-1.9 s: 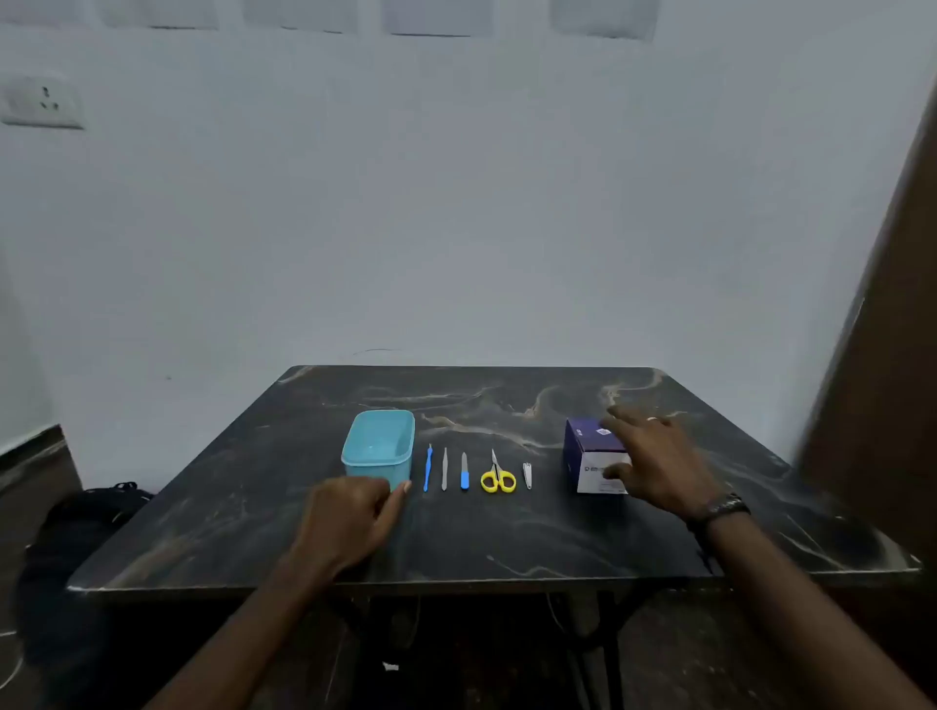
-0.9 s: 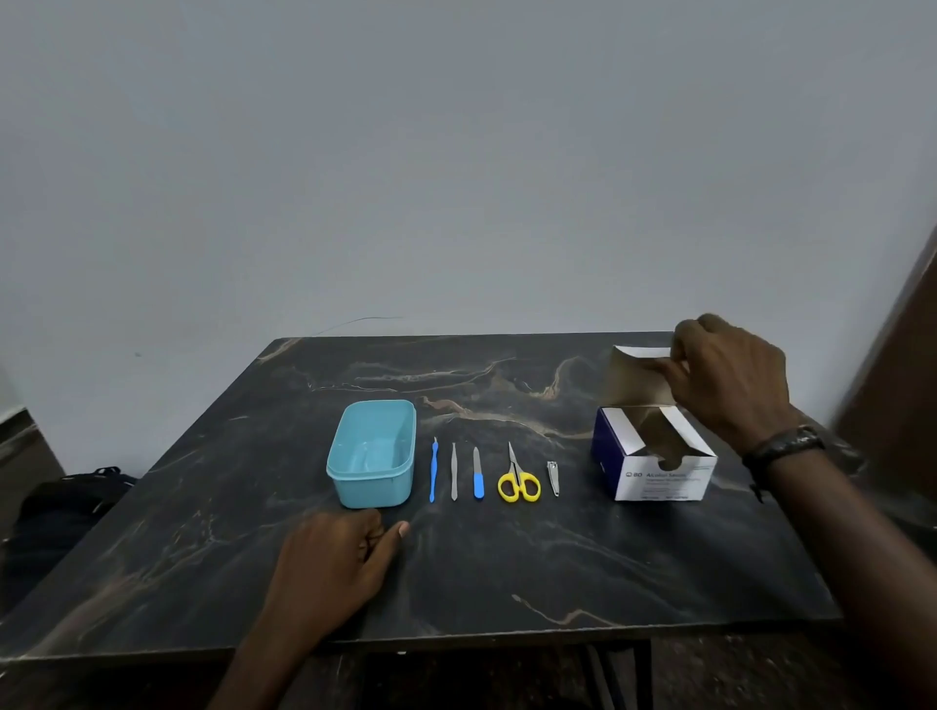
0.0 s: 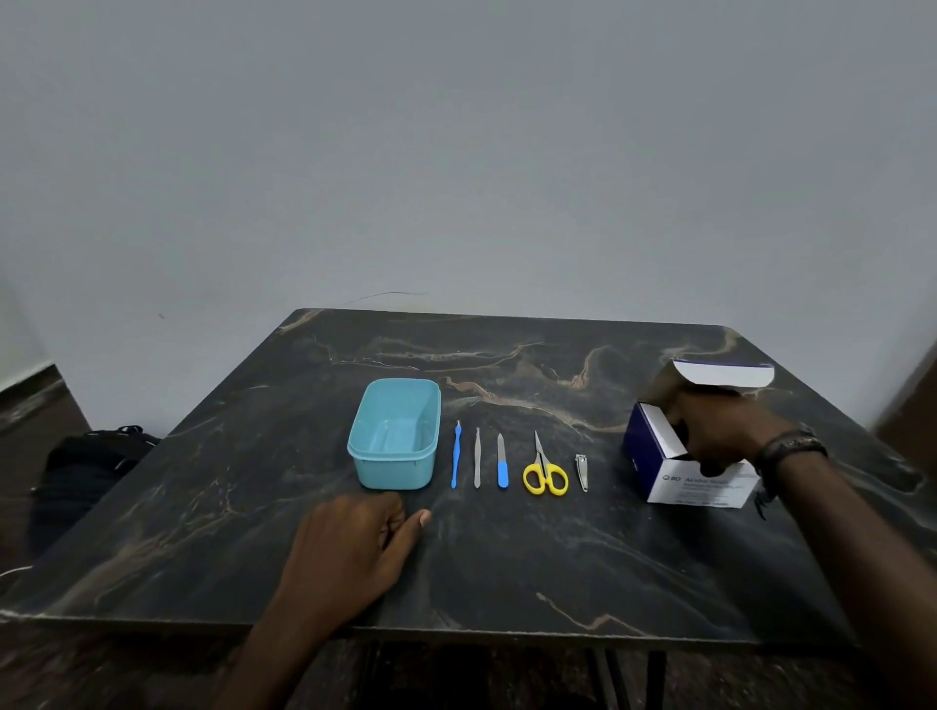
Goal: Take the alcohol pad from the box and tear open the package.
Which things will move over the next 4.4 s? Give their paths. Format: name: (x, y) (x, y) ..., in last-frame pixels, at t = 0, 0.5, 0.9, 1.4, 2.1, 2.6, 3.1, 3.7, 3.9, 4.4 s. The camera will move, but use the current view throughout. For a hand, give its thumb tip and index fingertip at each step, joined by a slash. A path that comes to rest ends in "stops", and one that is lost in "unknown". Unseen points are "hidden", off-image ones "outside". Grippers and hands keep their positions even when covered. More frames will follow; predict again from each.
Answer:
white printed alcohol pad wrapper: hidden hidden hidden hidden hidden hidden (688, 428) (658, 445) (578, 470) (503, 509)
left hand: (424, 516)/(375, 544) (423, 515)/(375, 545) (422, 515)/(376, 545) (422, 514)/(379, 544) (422, 516)/(377, 544) (421, 516)/(377, 545) (422, 516)/(378, 546) (426, 511)/(387, 543) (464, 505)/(431, 535) (485, 515)/(491, 508)
right hand: (707, 462)/(689, 450) (691, 428)/(689, 437) (708, 455)/(697, 422) (714, 456)/(691, 442) (700, 461)/(683, 440) (703, 463)/(690, 446) (714, 423)/(729, 440) (689, 437)/(684, 442) (604, 462)/(599, 466) (527, 509)/(525, 509)

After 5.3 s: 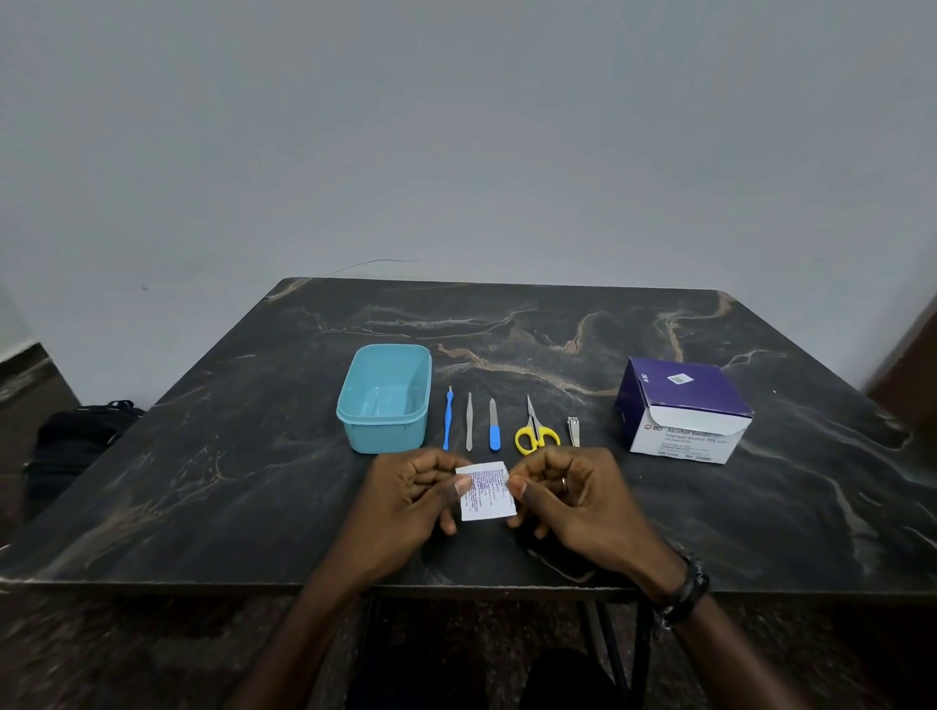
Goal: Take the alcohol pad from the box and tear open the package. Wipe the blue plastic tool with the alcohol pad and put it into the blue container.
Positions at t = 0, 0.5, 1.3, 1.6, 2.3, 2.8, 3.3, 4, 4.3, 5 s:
white printed alcohol pad wrapper: (486, 490) (491, 498) (488, 494) (477, 474) (517, 387) (578, 353) (581, 361) stops
small white alcohol pad: hidden hidden (517, 474) (521, 469) (544, 407) hidden hidden (553, 416) (557, 418) (547, 402)
blue plastic cuticle tool: (448, 419) (448, 419) (448, 419) (448, 419) (448, 419) (448, 419) (448, 419) (454, 403) (460, 404) (525, 428)
left hand: (468, 474)/(476, 472) (474, 485)/(483, 482) (470, 481)/(477, 477) (460, 468)/(466, 470) (468, 470)/(469, 468) (460, 468)/(465, 479) (449, 455)/(455, 468) (439, 435)/(445, 428) (454, 441)/(456, 419) (503, 458)/(511, 472)
right hand: (511, 479)/(510, 487) (514, 481)/(505, 462) (512, 476)/(519, 459) (533, 465)/(518, 465) (540, 389)/(547, 407) (599, 341)/(598, 349) (612, 313)/(613, 315) (553, 420)/(550, 397) (559, 422)/(555, 386) (553, 402)/(552, 393)

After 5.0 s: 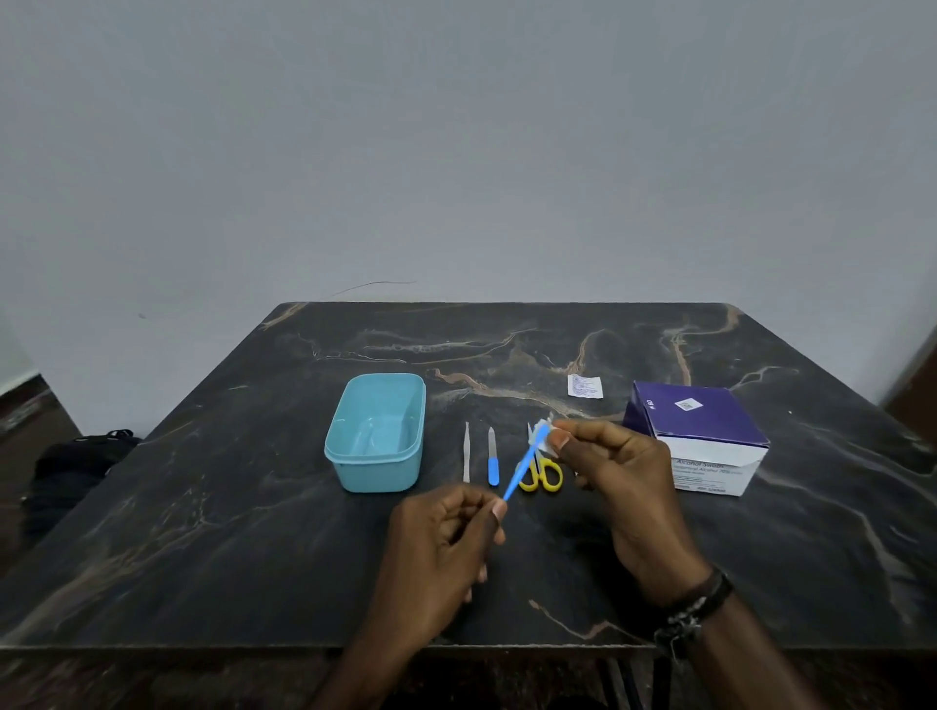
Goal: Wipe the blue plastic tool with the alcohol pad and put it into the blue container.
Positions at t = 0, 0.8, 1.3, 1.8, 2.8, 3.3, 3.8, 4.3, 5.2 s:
small white alcohol pad: (546, 436) (544, 440) (533, 449) (538, 441) (565, 427) (543, 446) (544, 445) (529, 459) (519, 470)
blue plastic cuticle tool: (523, 466) (514, 478) (514, 489) (518, 488) (515, 475) (517, 484) (523, 492) stops
left hand: (499, 501)/(508, 516) (496, 511)/(509, 523) (500, 521)/(511, 528) (497, 524)/(506, 534) (494, 517)/(505, 531) (497, 519)/(508, 539) (505, 526)/(514, 542) (502, 524)/(510, 538) (513, 536)/(513, 542)
right hand: (553, 436)/(551, 426) (546, 444)/(543, 420) (535, 454)/(520, 458) (540, 448)/(524, 453) (564, 434)/(552, 427) (541, 451)/(530, 446) (542, 452)/(530, 457) (530, 465)/(514, 471) (519, 474)/(507, 486)

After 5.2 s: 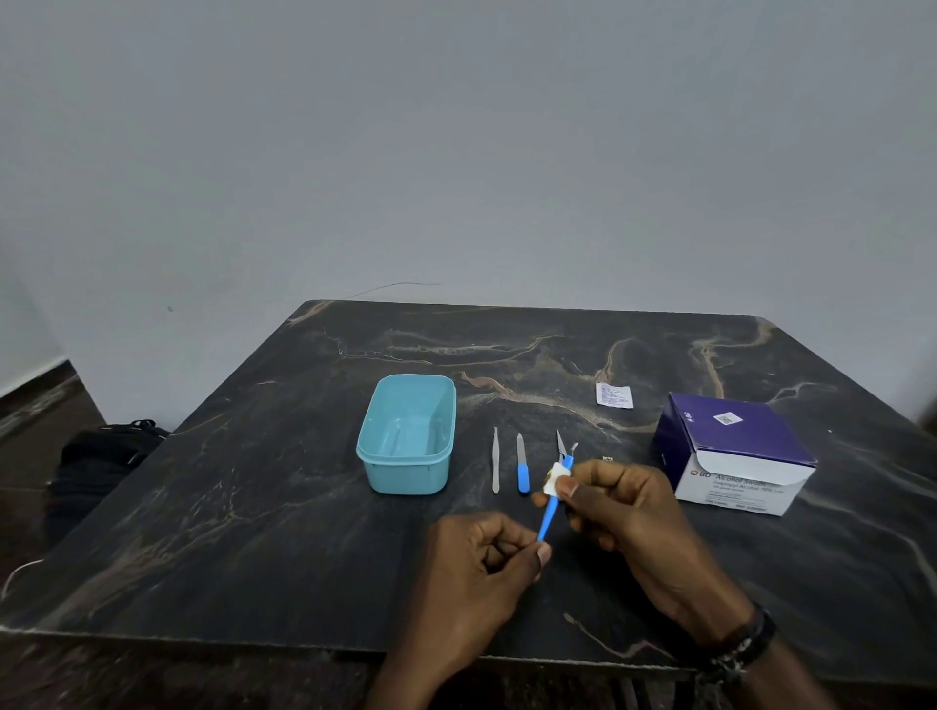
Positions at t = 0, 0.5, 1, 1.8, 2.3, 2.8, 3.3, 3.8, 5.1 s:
small white alcohol pad: (556, 479) (568, 464) (556, 473) (553, 476) (539, 502) (534, 514) (532, 528) (532, 519) (545, 481)
blue plastic cuticle tool: (555, 501) (557, 501) (552, 499) (548, 498) (542, 495) (537, 514) (529, 519) (516, 516) (533, 474)
left hand: (549, 546)/(549, 552) (554, 552)/(543, 551) (545, 544)/(547, 556) (543, 534)/(545, 561) (540, 535)/(551, 564) (546, 539)/(551, 566) (501, 492)/(495, 484) (498, 503)/(497, 500) (501, 506)/(512, 501)
right hand: (556, 482)/(544, 494) (566, 467)/(552, 478) (557, 477)/(542, 488) (554, 481)/(538, 490) (535, 502)/(527, 513) (532, 512)/(522, 525) (534, 523)/(538, 541) (532, 513)/(530, 527) (546, 485)/(534, 481)

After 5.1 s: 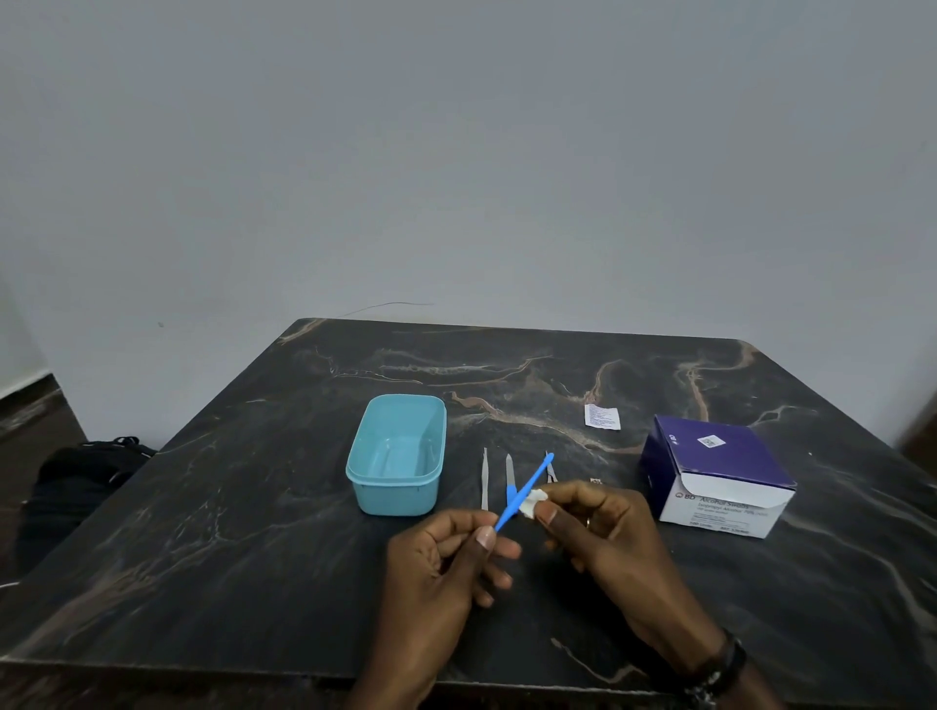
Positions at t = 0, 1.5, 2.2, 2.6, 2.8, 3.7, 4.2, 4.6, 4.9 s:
small white alcohol pad: (533, 504) (534, 508) (551, 491) (547, 491) (550, 489) (558, 481) (532, 519) (511, 581) (512, 556)
blue plastic cuticle tool: (521, 496) (532, 514) (530, 522) (529, 520) (528, 523) (529, 521) (475, 515) (474, 540) (503, 595)
left hand: (489, 528)/(500, 523) (504, 547)/(518, 539) (506, 547)/(519, 543) (504, 546)/(518, 544) (504, 547)/(518, 545) (502, 544)/(518, 543) (438, 502)/(444, 499) (461, 508)/(474, 521) (501, 529)/(511, 559)
right hand: (534, 507)/(522, 504) (529, 512)/(520, 520) (544, 496)/(534, 506) (539, 495)/(531, 508) (542, 495)/(535, 518) (550, 485)/(545, 506) (525, 526)/(527, 549) (505, 592)/(504, 596) (504, 570)/(504, 583)

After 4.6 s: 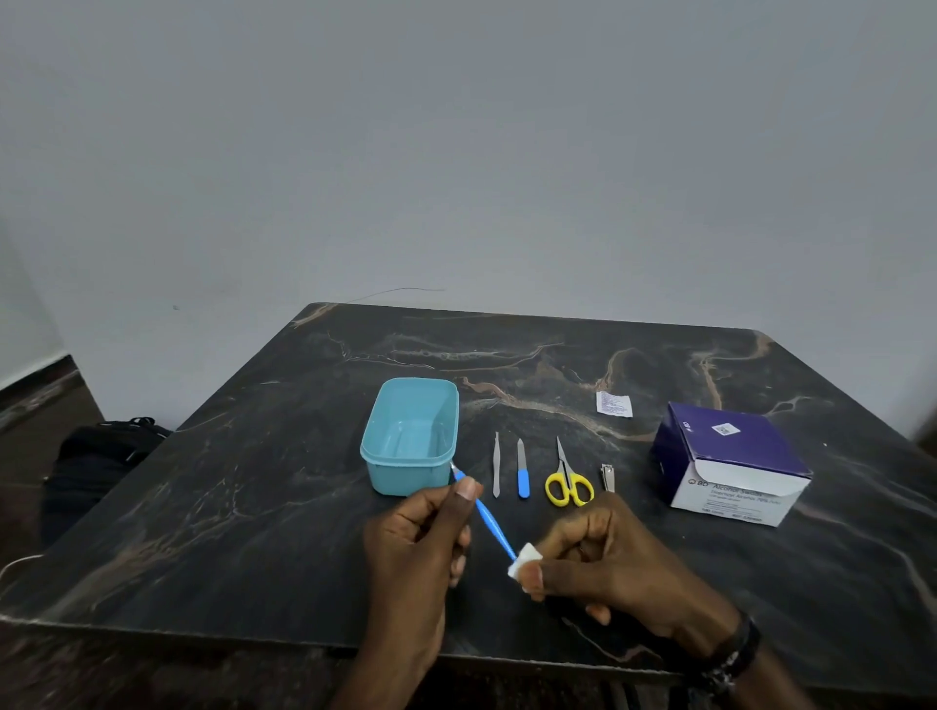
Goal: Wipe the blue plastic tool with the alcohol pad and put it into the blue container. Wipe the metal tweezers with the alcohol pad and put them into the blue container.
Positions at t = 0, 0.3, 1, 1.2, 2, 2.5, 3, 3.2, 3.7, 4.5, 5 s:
small white alcohol pad: (524, 561) (526, 536) (520, 553) (514, 586) (529, 526) (539, 509) (535, 502) (542, 486) (604, 450) (596, 454) (579, 463)
blue plastic cuticle tool: (489, 520) (517, 574) (512, 564) (498, 543) (415, 407) (429, 421) (436, 429) (439, 432) (446, 440) stops
metal tweezers: (496, 464) (496, 464) (496, 464) (496, 464) (496, 464) (496, 464) (496, 464) (496, 464) (508, 447) (529, 417) (546, 456)
left hand: (476, 488)/(489, 502) (516, 510)/(525, 539) (506, 507)/(524, 517) (486, 493)/(509, 504) (405, 348)/(404, 383) (423, 387)/(408, 377) (433, 422)/(412, 400) (436, 395)/(424, 377) (521, 444)/(524, 424) (514, 459)/(510, 444) (539, 481)/(545, 486)
right hand: (519, 571)/(517, 576) (518, 549)/(518, 563) (514, 571)/(515, 581) (508, 599)/(507, 606) (524, 531)/(518, 549) (536, 506)/(529, 529) (546, 488)/(527, 518) (555, 482)/(535, 494) (610, 450)/(602, 443) (601, 456)/(594, 444) (585, 462)/(575, 452)

